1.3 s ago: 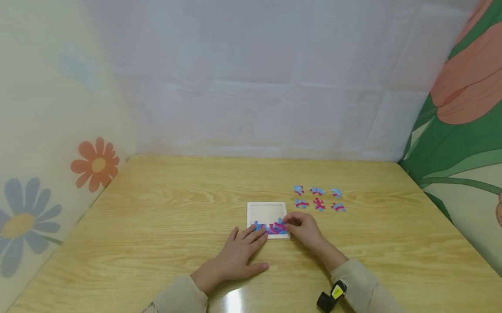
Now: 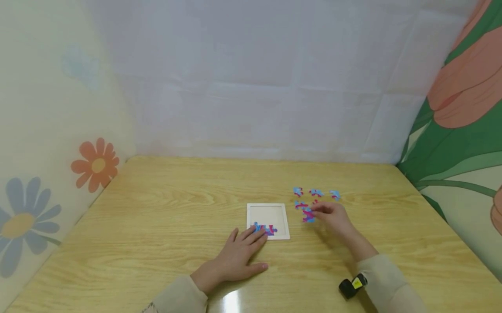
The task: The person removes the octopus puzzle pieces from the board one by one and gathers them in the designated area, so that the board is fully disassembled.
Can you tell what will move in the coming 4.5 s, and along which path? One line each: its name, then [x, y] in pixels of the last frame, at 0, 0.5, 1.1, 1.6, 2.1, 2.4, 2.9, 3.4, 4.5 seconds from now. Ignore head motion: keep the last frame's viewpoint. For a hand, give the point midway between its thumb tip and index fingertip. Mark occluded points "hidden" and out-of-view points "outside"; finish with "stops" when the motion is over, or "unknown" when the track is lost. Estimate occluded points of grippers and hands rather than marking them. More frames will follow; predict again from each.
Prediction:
purple and blue corner puzzle piece: [309, 215] [329, 215] [342, 218] [344, 223] stops
right hand: [294, 210] [314, 209] [329, 212] [330, 216] [330, 217] [330, 217] [328, 216] [324, 206] [268, 215]

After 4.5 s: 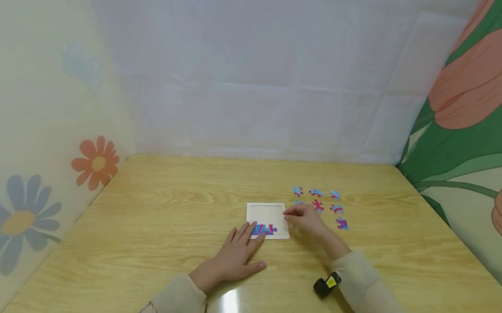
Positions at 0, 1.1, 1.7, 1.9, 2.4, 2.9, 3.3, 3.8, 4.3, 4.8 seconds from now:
pink and blue edge puzzle piece: [267, 230] [267, 230] [267, 229] [267, 229] [267, 229] [267, 229] [268, 228] [270, 226] [284, 222] [305, 218]
right hand: [268, 214] [257, 224] [256, 225] [256, 225] [255, 224] [256, 224] [257, 224] [260, 221] [273, 216] [293, 212]

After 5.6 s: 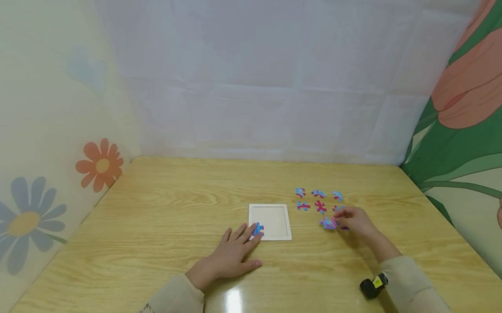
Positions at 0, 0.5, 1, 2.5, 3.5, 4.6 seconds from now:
right hand: [318, 217] [319, 218] [315, 218] [302, 212] [260, 218] [252, 221]

